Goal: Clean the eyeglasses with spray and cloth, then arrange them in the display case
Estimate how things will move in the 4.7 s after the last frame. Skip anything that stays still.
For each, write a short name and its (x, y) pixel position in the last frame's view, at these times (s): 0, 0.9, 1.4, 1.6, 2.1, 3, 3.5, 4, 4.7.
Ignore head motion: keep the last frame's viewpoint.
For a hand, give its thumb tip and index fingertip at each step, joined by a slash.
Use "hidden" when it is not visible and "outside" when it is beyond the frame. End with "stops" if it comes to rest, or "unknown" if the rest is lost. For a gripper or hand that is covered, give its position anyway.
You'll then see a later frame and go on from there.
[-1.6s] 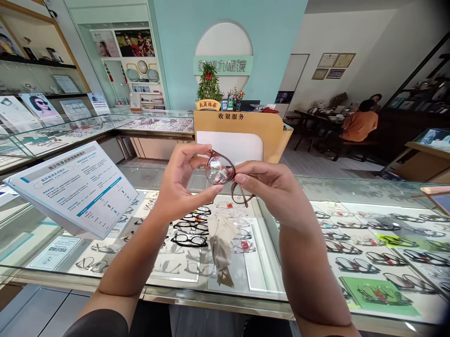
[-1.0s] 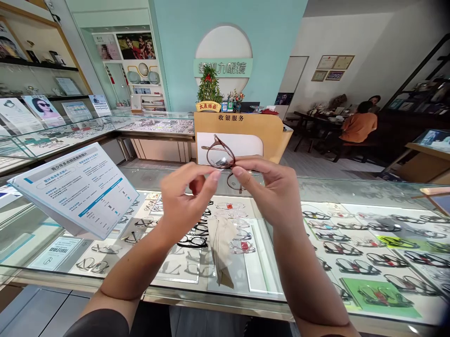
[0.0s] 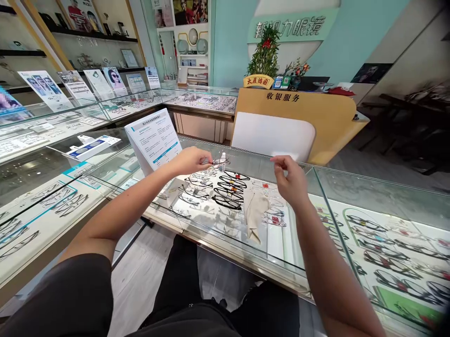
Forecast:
brown-framed eyeglasses: (217, 164) (206, 174) (206, 172) (206, 172) hidden hidden hidden hidden hidden
thin metal-framed eyeglasses: hidden hidden hidden hidden (204, 174) (257, 155) (265, 167) (264, 165) (266, 169)
left hand: (211, 166)/(210, 167) (198, 177)/(200, 178) (198, 176)/(200, 178) (199, 176)/(200, 177) (201, 170)/(202, 169) (257, 159)/(250, 162) (264, 171)/(258, 174) (259, 168)/(256, 172) (262, 173)/(259, 177)
right hand: (277, 166)/(269, 162) (277, 169)/(274, 176) (276, 170)/(273, 177) (276, 170)/(273, 177) (275, 169)/(273, 177) (278, 166)/(272, 176) (267, 171)/(264, 176) (274, 169)/(272, 174) (266, 172)/(283, 159)

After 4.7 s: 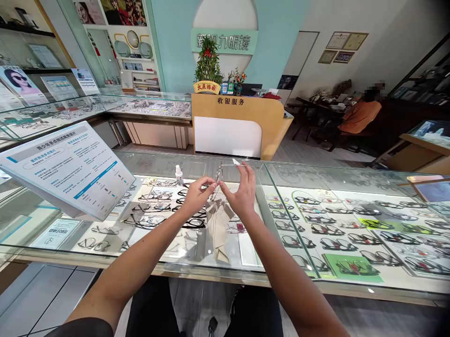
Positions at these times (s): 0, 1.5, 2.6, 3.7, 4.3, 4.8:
thin metal-framed eyeglasses: (220, 177) (216, 177) (227, 171) (214, 180) (222, 176) (227, 173)
small white spray bottle: (179, 175) (179, 175) (182, 163) (198, 179) (201, 184) (180, 168)
left hand: (217, 183)/(216, 187) (213, 181)/(213, 182) (189, 165)/(187, 161) (203, 173)/(201, 184) (208, 177)/(203, 186) (184, 170)/(183, 169)
right hand: (221, 181)/(234, 165) (211, 190)/(209, 181) (222, 181)/(217, 176) (210, 192)/(204, 197) (222, 180)/(214, 182) (224, 178)/(218, 180)

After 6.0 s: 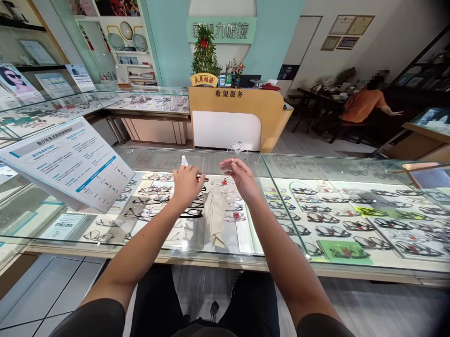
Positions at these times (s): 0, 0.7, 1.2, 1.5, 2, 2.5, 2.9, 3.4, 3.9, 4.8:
thin metal-framed eyeglasses: (234, 158) (234, 158) (223, 164) (222, 163) (221, 163) (220, 165) (219, 165) (229, 124) (225, 127) (225, 127)
beige cleaning cloth: (215, 213) (215, 213) (206, 190) (203, 186) (207, 189) (208, 192) (212, 195) (223, 167) (218, 164) (218, 161)
left hand: (203, 174)/(200, 175) (205, 196)/(208, 197) (204, 175)/(204, 174) (201, 173)/(200, 170) (208, 173)/(205, 174) (218, 178)/(209, 168) (219, 182)/(221, 183) (235, 155)/(236, 144) (224, 137)/(230, 145) (222, 135)/(226, 150)
right hand: (230, 162)/(226, 163) (230, 162)/(225, 164) (223, 169)/(218, 174) (221, 169)/(215, 174) (221, 168)/(215, 174) (220, 169)/(213, 173) (221, 169)/(212, 170) (233, 130)/(226, 137) (225, 132)/(224, 142) (225, 131)/(227, 140)

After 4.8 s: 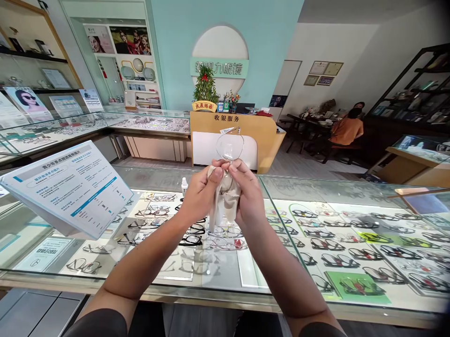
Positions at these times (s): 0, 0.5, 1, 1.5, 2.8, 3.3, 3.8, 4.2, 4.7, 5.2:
thin metal-framed eyeglasses: (229, 159) (228, 159) (229, 157) (229, 160) (213, 177) (217, 177) (217, 176) (213, 177) (217, 174) (211, 175)
beige cleaning cloth: (225, 198) (221, 192) (224, 195) (219, 195) (203, 178) (206, 182) (206, 181) (203, 180) (208, 177) (199, 182)
left hand: (226, 167)/(229, 177) (238, 183)/(231, 176) (228, 174)/(225, 184) (227, 169)/(224, 177) (220, 169)/(210, 167) (216, 174)/(212, 166) (222, 172)/(213, 166) (216, 162)/(210, 168) (217, 171)/(214, 159) (198, 147)/(204, 160)
right hand: (229, 164)/(230, 170) (229, 164)/(228, 170) (232, 161)/(230, 168) (228, 163)/(227, 170) (212, 178)/(212, 185) (217, 176)/(218, 184) (214, 175)/(215, 183) (207, 183)/(206, 188) (217, 175)/(216, 180) (212, 174)/(211, 182)

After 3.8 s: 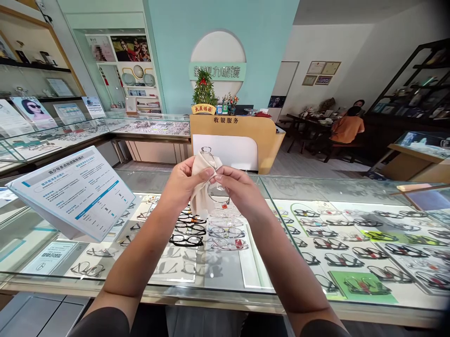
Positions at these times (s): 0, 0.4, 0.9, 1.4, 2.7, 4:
thin metal-framed eyeglasses: (214, 176) (211, 178) (215, 175) (209, 175) (216, 153) (222, 149)
beige cleaning cloth: (204, 182) (201, 180) (206, 178) (198, 182) (175, 166) (179, 167)
left hand: (219, 172)/(211, 167) (213, 163)/(208, 169) (214, 172)/(212, 160) (196, 149)/(202, 161) (206, 162)/(185, 144) (207, 161)/(189, 145)
right hand: (211, 176)/(213, 183) (205, 183)/(205, 188) (215, 175)/(214, 180) (210, 174)/(209, 182) (226, 177)/(243, 150) (237, 163)/(252, 148)

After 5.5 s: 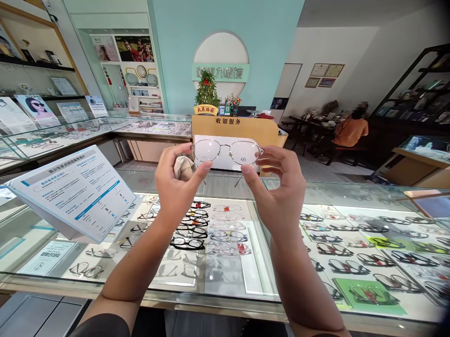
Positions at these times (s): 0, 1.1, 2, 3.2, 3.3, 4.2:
left hand: (213, 163)/(194, 149) (213, 167)/(190, 149) (212, 167)/(189, 147) (211, 164)/(178, 141) stops
right hand: (244, 166)/(258, 150) (243, 168)/(251, 151) (244, 168)/(253, 149) (237, 171)/(254, 143) stops

